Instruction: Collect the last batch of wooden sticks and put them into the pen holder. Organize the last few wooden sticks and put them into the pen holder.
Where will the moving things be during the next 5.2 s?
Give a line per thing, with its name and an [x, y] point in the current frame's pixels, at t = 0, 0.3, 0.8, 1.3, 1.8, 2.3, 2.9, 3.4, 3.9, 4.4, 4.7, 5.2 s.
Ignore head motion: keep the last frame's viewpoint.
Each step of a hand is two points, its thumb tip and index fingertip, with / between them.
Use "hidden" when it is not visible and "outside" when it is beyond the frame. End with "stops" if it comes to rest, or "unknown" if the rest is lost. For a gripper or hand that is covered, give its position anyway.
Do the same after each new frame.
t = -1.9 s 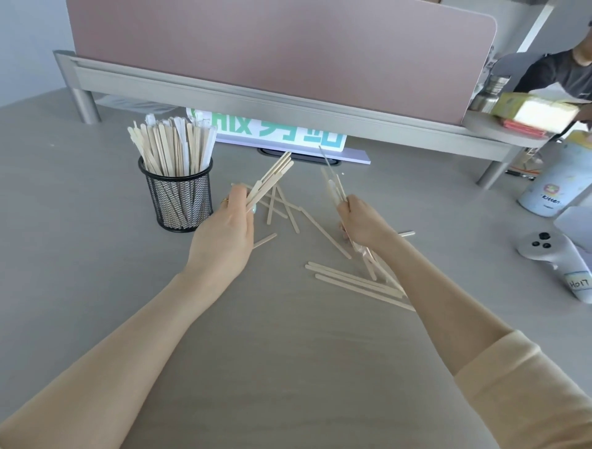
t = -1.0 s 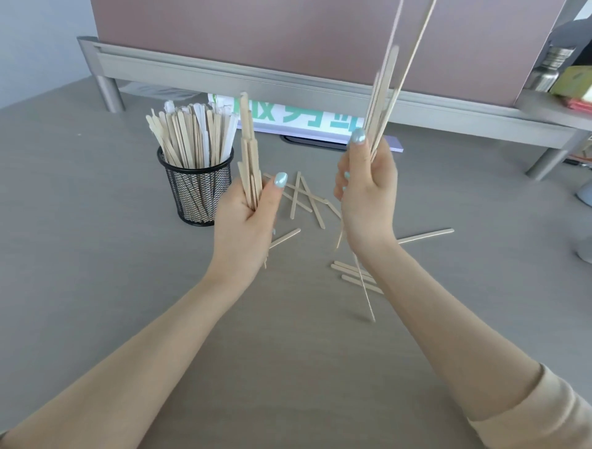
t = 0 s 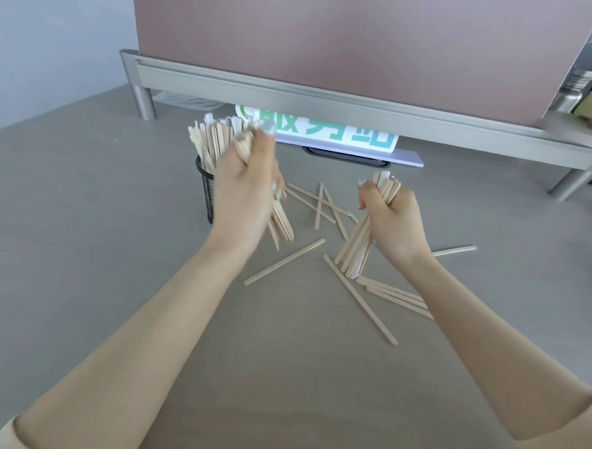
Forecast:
bundle of wooden sticks: [265, 190] [197, 91] [210, 144] hidden hidden hidden hidden hidden hidden hidden hidden hidden
bundle of wooden sticks with a wrapped one: [367, 227] [335, 120] [260, 145] hidden hidden hidden hidden hidden hidden hidden hidden hidden
small batch of wooden sticks: [347, 259] [347, 259] [347, 259] [347, 259] [342, 252] [348, 261] [367, 275] [373, 291] [364, 286] [348, 269] [345, 269] [338, 262]
left hand: [266, 127]/[263, 170] [179, 20]/[199, 60] [211, 114]/[210, 134] [238, 151]/[207, 124] [303, 266]/[298, 241] [313, 247]/[322, 223] [343, 265]/[320, 219] [357, 350]/[359, 247] [370, 304]/[345, 237] [321, 244]/[303, 212] [308, 235]/[300, 218] [313, 220]/[325, 217]
right hand: [364, 180]/[369, 213] [345, 74]/[339, 105] [251, 120]/[256, 143] [255, 162]/[276, 122] [309, 212]/[327, 212] [355, 243]/[339, 240] [440, 262]/[444, 239] [398, 284]/[394, 260] [362, 327]/[364, 257] [361, 276]/[368, 238] [353, 303]/[369, 242] [342, 278]/[345, 238]

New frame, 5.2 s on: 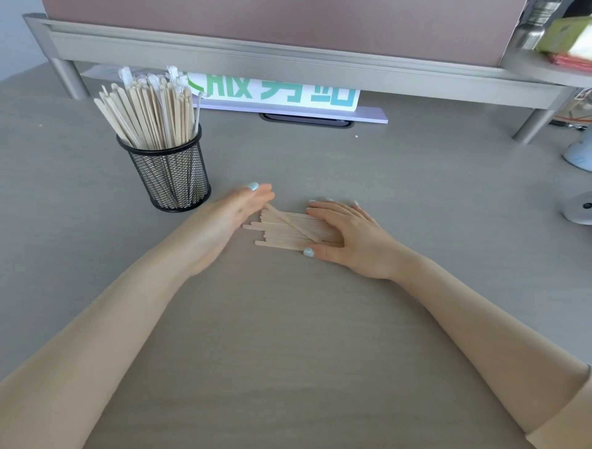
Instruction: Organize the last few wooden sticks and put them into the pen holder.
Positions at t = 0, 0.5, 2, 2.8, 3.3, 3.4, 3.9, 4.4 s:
small batch of wooden sticks: [294, 231] [299, 234] [302, 244] [303, 245] [301, 245] [305, 246] [407, 179] [408, 194]
left hand: [263, 189]/[278, 185] [282, 243]/[283, 222] [289, 244]/[290, 235] [289, 241]/[285, 236] [294, 241]/[278, 241] [299, 243]/[288, 238] [203, 154]/[161, 116] [198, 175]/[112, 126]
right hand: [303, 247]/[305, 205] [311, 247]/[303, 225] [318, 243]/[309, 238] [320, 240]/[314, 242] [306, 245]/[314, 239] [298, 258]/[315, 245] [375, 155]/[401, 190] [393, 156]/[403, 176]

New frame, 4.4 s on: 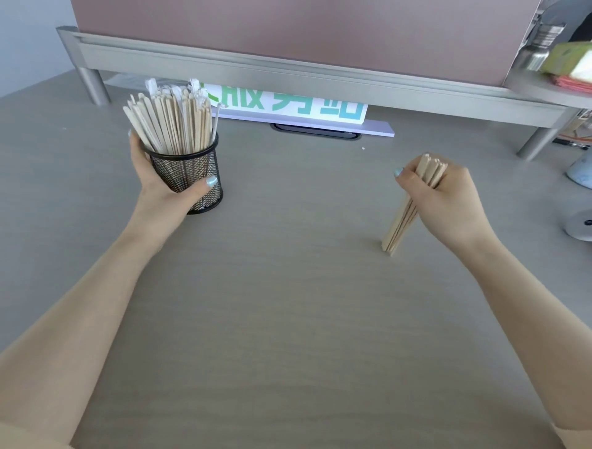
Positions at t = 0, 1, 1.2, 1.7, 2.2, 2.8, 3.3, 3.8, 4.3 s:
black mesh pen holder: [187, 174] [218, 182] [218, 182] [218, 184] [221, 181] [238, 197] [239, 214] [295, 201] [385, 161]
small batch of wooden sticks: [412, 204] outside [228, 63] [229, 132] hidden hidden hidden hidden hidden
left hand: [212, 180]/[135, 131] [231, 200]/[180, 144] [233, 199]/[183, 144] [232, 197]/[185, 142] [230, 195]/[213, 165] [213, 200]/[207, 194] [233, 246]/[235, 181] [296, 235]/[279, 198] [384, 187]/[367, 163]
right hand: [398, 168]/[407, 187] outside [220, 22]/[231, 28] [209, 143]/[227, 133] [215, 191]/[241, 162] [255, 158]/[229, 171] [268, 168]/[242, 180] [317, 229]/[317, 190] [393, 186]/[396, 155]

